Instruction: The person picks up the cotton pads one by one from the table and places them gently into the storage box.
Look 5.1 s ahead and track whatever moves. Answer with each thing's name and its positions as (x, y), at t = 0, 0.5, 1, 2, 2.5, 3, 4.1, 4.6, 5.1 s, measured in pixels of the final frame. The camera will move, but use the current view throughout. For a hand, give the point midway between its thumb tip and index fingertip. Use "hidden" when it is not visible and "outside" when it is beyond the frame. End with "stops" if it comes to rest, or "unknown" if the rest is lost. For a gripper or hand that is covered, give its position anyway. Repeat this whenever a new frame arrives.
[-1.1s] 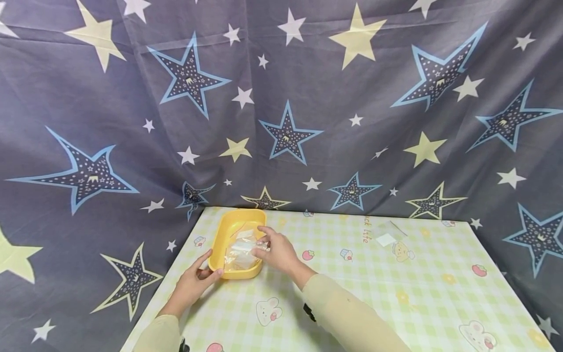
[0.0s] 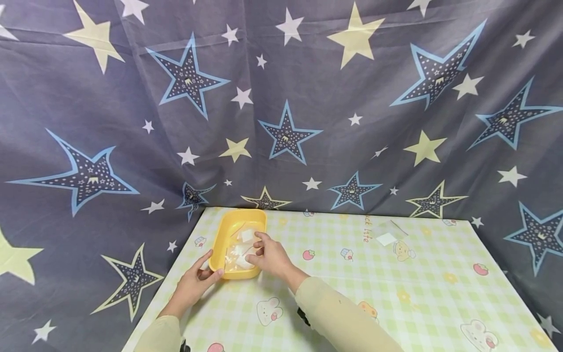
right hand: (244, 242) (245, 244) (249, 246) (281, 239) (313, 228) (344, 225) (381, 236) stops

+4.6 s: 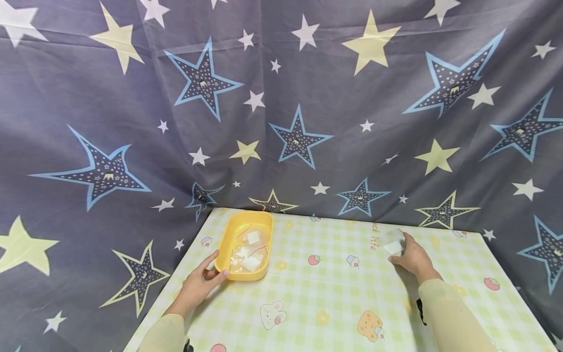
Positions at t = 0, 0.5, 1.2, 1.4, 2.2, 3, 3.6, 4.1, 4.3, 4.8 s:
white cotton pad in clear wrapper: (393, 247) (393, 248) (389, 249) (387, 248) (385, 248) (380, 245) (359, 241) (340, 239) (330, 238) (295, 238)
right hand: (389, 244) (390, 244) (382, 245) (381, 246) (379, 243) (373, 239) (356, 232) (336, 230) (326, 229) (292, 229)

